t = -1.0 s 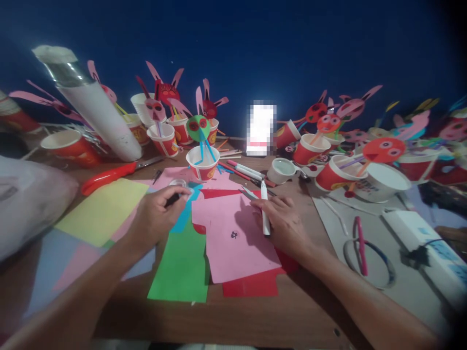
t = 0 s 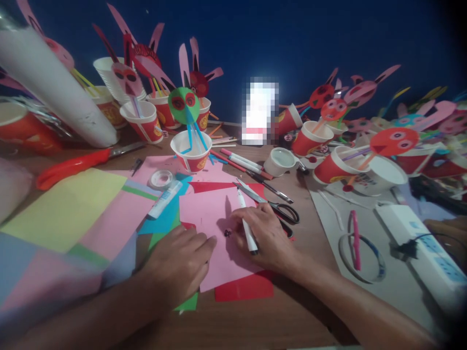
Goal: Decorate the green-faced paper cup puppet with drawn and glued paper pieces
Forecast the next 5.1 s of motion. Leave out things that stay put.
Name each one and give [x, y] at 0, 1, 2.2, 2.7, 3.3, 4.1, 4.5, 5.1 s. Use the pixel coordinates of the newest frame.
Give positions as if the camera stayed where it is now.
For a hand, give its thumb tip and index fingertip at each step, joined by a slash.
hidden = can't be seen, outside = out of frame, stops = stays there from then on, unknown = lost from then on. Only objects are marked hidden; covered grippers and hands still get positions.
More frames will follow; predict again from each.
white marker with black tip: [247, 222] [251, 217] [241, 246] [259, 236] [253, 235] stops
left hand: [205, 253]/[217, 243] [208, 256]/[219, 244] [207, 255]/[216, 245] [206, 256]/[212, 253] [206, 257]/[214, 249] [206, 257]/[214, 249] [206, 256]/[213, 251] [208, 256]/[211, 254]
right hand: [240, 232]/[232, 221] [244, 225]/[236, 214] [238, 243]/[225, 247] [247, 236]/[233, 231] [235, 232]/[240, 238] [233, 232]/[237, 237] [235, 236]/[239, 241] [235, 238]/[238, 241]

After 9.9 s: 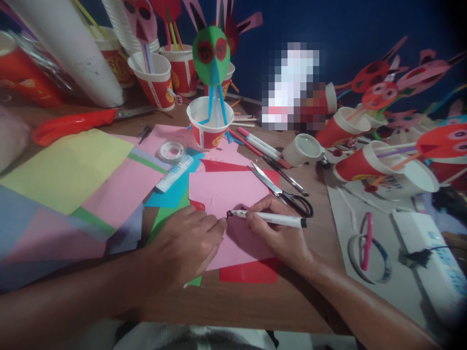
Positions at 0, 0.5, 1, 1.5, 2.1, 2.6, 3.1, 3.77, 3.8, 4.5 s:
white marker with black tip: [269, 218] [267, 218] [268, 218] [267, 218] [271, 219] [269, 221] [266, 222] [266, 220] [269, 220] [277, 222]

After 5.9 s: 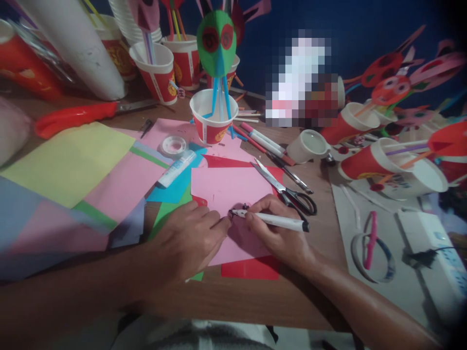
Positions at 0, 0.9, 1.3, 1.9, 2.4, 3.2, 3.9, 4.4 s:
white marker with black tip: [271, 219] [278, 211] [287, 206] [274, 221] stops
right hand: [249, 214]/[252, 218] [256, 207]/[258, 208] [267, 203]/[271, 194] [252, 219]/[258, 220] [249, 218]/[255, 220] [250, 217]/[254, 220] [247, 220]/[252, 222] [247, 219]/[252, 222]

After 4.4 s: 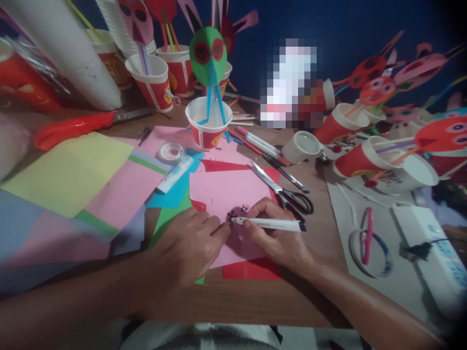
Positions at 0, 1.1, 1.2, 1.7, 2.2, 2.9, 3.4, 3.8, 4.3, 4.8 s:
white marker with black tip: [269, 223] [268, 223] [268, 223] [276, 211] [306, 197] [312, 215] [302, 214] [281, 209] [311, 218] [295, 211]
left hand: [217, 239]/[223, 233] [218, 240]/[225, 233] [218, 239]/[224, 234] [218, 239]/[227, 229] [221, 238]/[230, 229] [222, 228]/[223, 230] [213, 210]/[213, 210] [225, 222]/[223, 210] [223, 218]/[227, 211] [232, 227]/[246, 216]
right hand: [245, 221]/[251, 223] [245, 222]/[251, 224] [245, 222]/[250, 224] [254, 208]/[259, 209] [283, 191]/[283, 186] [286, 205]/[291, 197] [284, 206]/[282, 199] [286, 209]/[272, 196] [289, 213]/[280, 203] [273, 210]/[271, 209]

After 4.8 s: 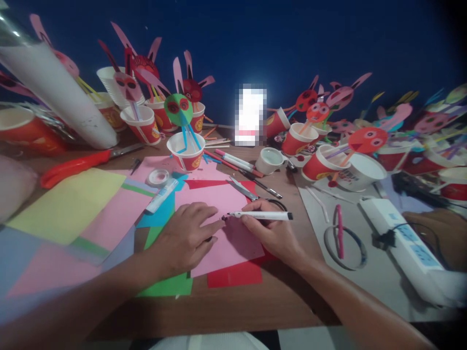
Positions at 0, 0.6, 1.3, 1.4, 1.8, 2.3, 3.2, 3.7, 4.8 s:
right hand: [243, 216]/[243, 215] [239, 221]/[241, 225] stops

